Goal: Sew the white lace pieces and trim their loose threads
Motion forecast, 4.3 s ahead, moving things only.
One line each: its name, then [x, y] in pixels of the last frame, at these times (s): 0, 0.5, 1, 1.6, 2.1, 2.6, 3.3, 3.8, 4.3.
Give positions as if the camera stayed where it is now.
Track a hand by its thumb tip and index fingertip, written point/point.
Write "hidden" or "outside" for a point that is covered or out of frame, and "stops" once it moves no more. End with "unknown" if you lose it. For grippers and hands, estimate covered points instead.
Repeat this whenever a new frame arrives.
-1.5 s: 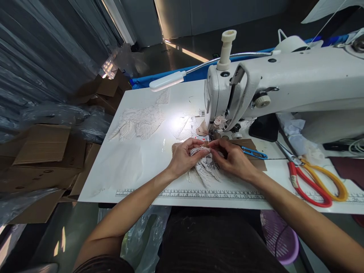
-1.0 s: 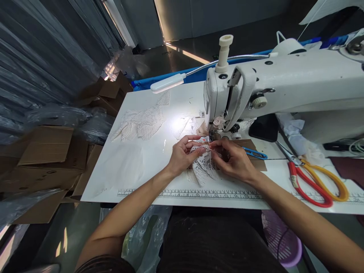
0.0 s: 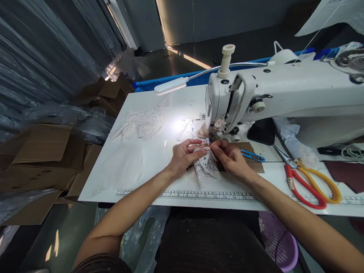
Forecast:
white lace piece: [206, 164] [204, 162] [201, 162] [204, 162] [206, 177] [202, 187] [201, 187] [201, 189] [200, 190]
left hand: [209, 153]/[203, 144] [206, 152]/[202, 141] [207, 154]/[202, 142] [208, 154]/[203, 142] [204, 167]/[208, 160] [213, 177]/[213, 176] [216, 182]/[210, 183] [214, 184]/[208, 186] [214, 184]/[210, 185]
right hand: [213, 146]/[211, 152] [211, 151]/[205, 148] [209, 157]/[207, 154] [217, 147]/[215, 152] [217, 172]/[214, 170] [226, 167]/[221, 171] [217, 179]/[218, 183] [223, 177]/[224, 181] [215, 181]/[215, 183]

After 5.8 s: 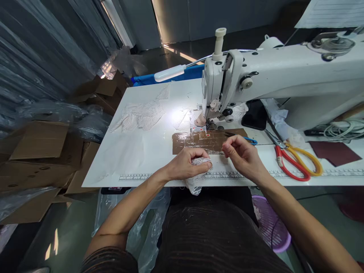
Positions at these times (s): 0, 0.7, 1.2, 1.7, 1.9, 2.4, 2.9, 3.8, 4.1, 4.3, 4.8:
white lace piece: [197, 174] [201, 151] [191, 140] [184, 139] [181, 135] [177, 130] stops
wooden-handled awl: [348, 114] [348, 114] [273, 126] [213, 136] [193, 139] [187, 127] [187, 127] hidden hidden hidden hidden
left hand: [212, 166]/[208, 167] [205, 144]/[199, 146] [189, 128]/[184, 121] [180, 125]/[178, 118] [176, 120]/[177, 112] [178, 113]/[177, 113] [179, 115]/[179, 112] stops
right hand: [223, 145]/[224, 148] [237, 132]/[237, 135] outside unknown

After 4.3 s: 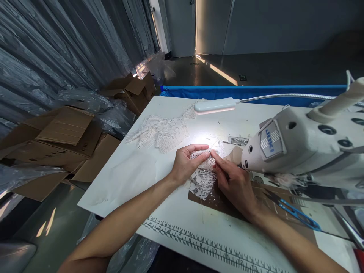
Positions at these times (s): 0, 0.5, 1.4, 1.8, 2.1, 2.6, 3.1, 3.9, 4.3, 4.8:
wooden-handled awl: hidden hidden hidden hidden [223, 184] [227, 194] [227, 184] [225, 186] stops
left hand: [211, 155]/[210, 148] [211, 155]/[210, 149] [212, 156]/[210, 151] [212, 158]/[212, 154] [212, 157]/[212, 157] [210, 156]/[209, 158] [209, 152]/[204, 153] stops
right hand: [218, 166]/[210, 153] [218, 167]/[209, 153] [217, 167]/[210, 154] [214, 167]/[208, 156] [212, 165]/[205, 158] [212, 163]/[202, 155] [212, 164]/[202, 151] [210, 165]/[201, 154] stops

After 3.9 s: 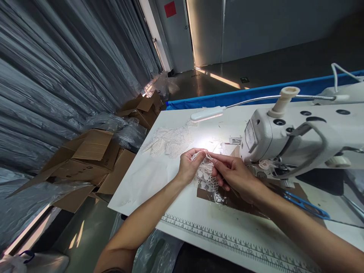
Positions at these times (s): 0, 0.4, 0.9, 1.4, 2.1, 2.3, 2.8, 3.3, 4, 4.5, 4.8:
white lace piece: [207, 174] [207, 175] [207, 174] [207, 174] [207, 174] [207, 174] [208, 175] [207, 186] outside [221, 210] [229, 206]
wooden-handled awl: [223, 177] [222, 176] [222, 176] [221, 175] [221, 176] [221, 176] [221, 169] [226, 186] [300, 220] outside [337, 209]
left hand: [208, 153]/[206, 154] [208, 153]/[207, 154] [209, 153]/[207, 154] [209, 154]/[209, 154] [209, 154]/[208, 154] [209, 154]/[209, 154] [208, 155]/[209, 158] [221, 175]/[224, 183] [264, 268]/outside [233, 213]/[232, 204] [242, 203]/[234, 199]
right hand: [211, 163]/[203, 154] [212, 164]/[203, 155] [212, 163]/[203, 155] [212, 162]/[203, 156] [211, 164]/[203, 155] [211, 163]/[203, 156] [211, 159]/[206, 158] [219, 178]/[210, 162] [265, 257]/[260, 253] [346, 247]/[344, 248] [318, 207]/[317, 201]

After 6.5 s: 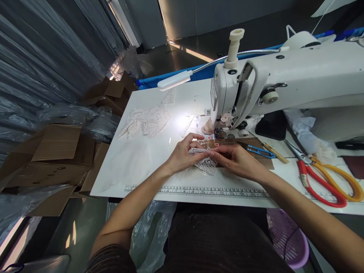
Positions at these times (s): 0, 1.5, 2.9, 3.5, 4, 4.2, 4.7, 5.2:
white lace piece: [202, 159] [196, 174] [196, 153] [198, 149] [200, 143] stops
left hand: [211, 157]/[204, 142] [205, 186]/[209, 164] [214, 145]/[209, 141] [206, 132]/[208, 127] [208, 159]/[208, 162] [208, 160]/[210, 162] [209, 161]/[210, 162] [209, 155]/[209, 158]
right hand: [210, 155]/[208, 159] [208, 169]/[216, 172] [208, 155]/[214, 156] [227, 163]/[213, 151] [230, 159]/[216, 155] [226, 156]/[212, 151] [228, 150]/[216, 145] [226, 162]/[212, 161]

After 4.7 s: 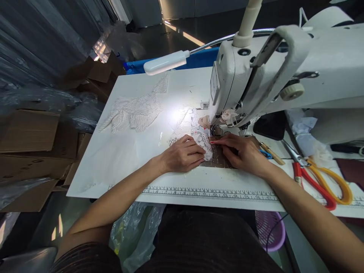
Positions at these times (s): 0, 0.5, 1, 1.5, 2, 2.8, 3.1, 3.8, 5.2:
white lace piece: [195, 140] [193, 139] [193, 139] [193, 141] [193, 142] [194, 134] stops
left hand: [203, 161]/[203, 162] [203, 155]/[203, 157] [202, 149]/[203, 151] [207, 163]/[206, 157] [207, 155]/[209, 146] [206, 147]/[211, 140] [205, 147]/[211, 141] [207, 145]/[209, 142] [207, 146]/[210, 138]
right hand: [224, 149]/[211, 144] [221, 163]/[206, 161] [212, 160]/[213, 152] [214, 156]/[211, 151] [221, 160]/[209, 157] [222, 150]/[211, 146] [221, 153]/[210, 149] [225, 152]/[211, 146] [228, 146]/[217, 141]

